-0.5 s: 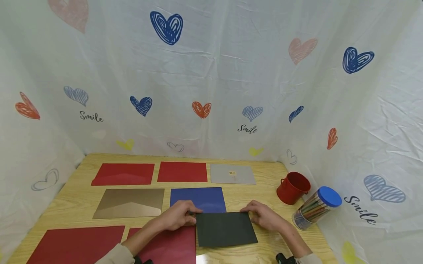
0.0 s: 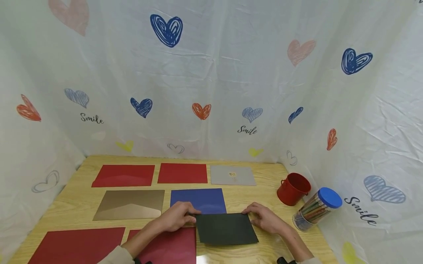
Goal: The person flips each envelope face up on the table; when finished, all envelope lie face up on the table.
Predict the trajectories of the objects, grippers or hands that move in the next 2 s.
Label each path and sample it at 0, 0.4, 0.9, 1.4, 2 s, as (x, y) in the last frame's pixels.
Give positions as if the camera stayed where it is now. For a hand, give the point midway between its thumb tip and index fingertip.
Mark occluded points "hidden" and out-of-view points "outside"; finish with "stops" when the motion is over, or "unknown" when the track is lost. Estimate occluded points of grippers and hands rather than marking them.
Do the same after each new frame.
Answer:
black envelope with gold emblem: (227, 229) (226, 221) (223, 205) (224, 213) (231, 233)
left hand: (197, 220) (194, 219) (193, 213) (197, 211) (202, 224)
right hand: (246, 219) (247, 217) (248, 209) (249, 206) (252, 218)

